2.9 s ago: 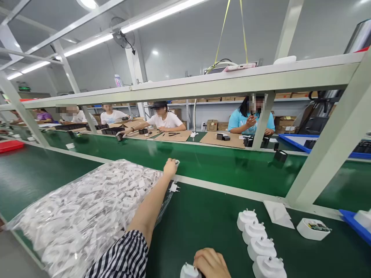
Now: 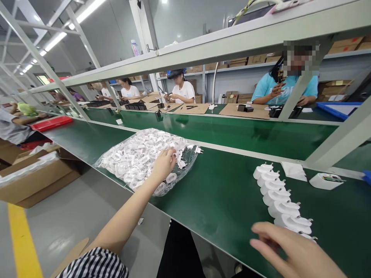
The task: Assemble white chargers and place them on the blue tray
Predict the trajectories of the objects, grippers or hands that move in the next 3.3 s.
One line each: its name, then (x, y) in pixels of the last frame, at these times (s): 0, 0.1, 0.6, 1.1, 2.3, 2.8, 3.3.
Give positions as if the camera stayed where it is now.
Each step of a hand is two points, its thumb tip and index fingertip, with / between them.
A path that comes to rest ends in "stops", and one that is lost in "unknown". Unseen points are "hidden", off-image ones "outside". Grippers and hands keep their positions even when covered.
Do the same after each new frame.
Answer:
white two-pin plug cap: hidden (178, 159) (222, 176) (211, 196) (209, 201) (209, 198) (208, 196)
left hand: (175, 157)/(176, 152) (180, 157)/(183, 153) (228, 179)/(226, 182) (223, 171)/(225, 173) (227, 182)/(229, 179) unknown

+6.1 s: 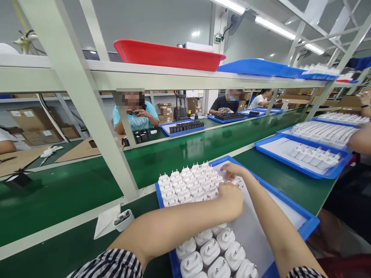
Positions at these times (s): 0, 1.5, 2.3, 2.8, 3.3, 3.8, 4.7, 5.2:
left hand: (237, 206)/(233, 190) (158, 269)/(159, 276) (158, 270)/(160, 277) (158, 270)/outside (158, 274)/(163, 270) outside outside outside

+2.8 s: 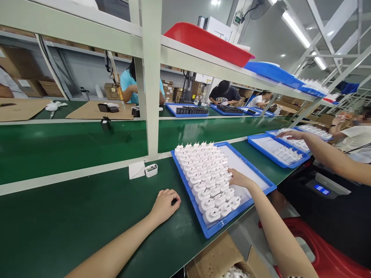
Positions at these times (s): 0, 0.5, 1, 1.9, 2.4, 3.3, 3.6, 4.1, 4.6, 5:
white two-pin plug cap: hidden outside (1, 275) (60, 213) (88, 203) (83, 232) (80, 220) (78, 222) (82, 224) (77, 223)
white charger body: hidden outside outside (47, 216) (55, 237) (59, 237) (63, 235) (68, 234) (62, 240) (60, 240)
left hand: (179, 199)/(179, 204) (179, 200)/(181, 200) outside/(42, 259) (73, 211)/(76, 199) (75, 237)/(83, 212) (79, 236)/(86, 218) (79, 235)/(86, 217) (81, 235)/(85, 211) (79, 234)/(87, 214) (66, 235)/(84, 216)

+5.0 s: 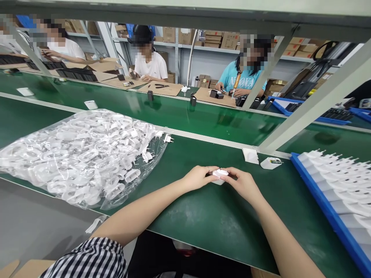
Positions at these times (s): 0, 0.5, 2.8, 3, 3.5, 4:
white two-pin plug cap: (220, 173) (220, 176) (254, 168) stops
white charger body: (219, 178) (219, 183) (249, 174) stops
white two-pin plug cap: hidden hidden (152, 156) (170, 151) (221, 173) (221, 174)
left hand: (219, 178)/(221, 171) (221, 184)/(223, 173) (146, 160)/(152, 158) (175, 156)/(176, 154) (222, 167)/(224, 171) (222, 173)/(223, 177)
right hand: (222, 175)/(220, 173) (221, 179)/(219, 178) (248, 168)/(257, 165) (254, 160)/(254, 153) (218, 175)/(218, 172) (216, 176)/(217, 175)

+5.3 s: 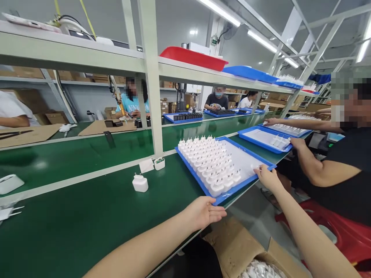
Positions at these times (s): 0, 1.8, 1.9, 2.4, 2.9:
blue tray of chargers: (223, 164) (222, 188) (221, 189) (216, 182) (208, 178)
white two-pin plug cap: (257, 169) (273, 233) (274, 219) (245, 212) (207, 203)
left hand: (215, 201)/(221, 205) (171, 197)/(185, 193) (171, 190)/(183, 186) (186, 196)/(191, 179) (142, 191)/(136, 174)
right hand: (255, 169)/(256, 169) (273, 235)/(274, 241) (269, 223)/(269, 230) (244, 216)/(249, 229) (202, 205)/(204, 206)

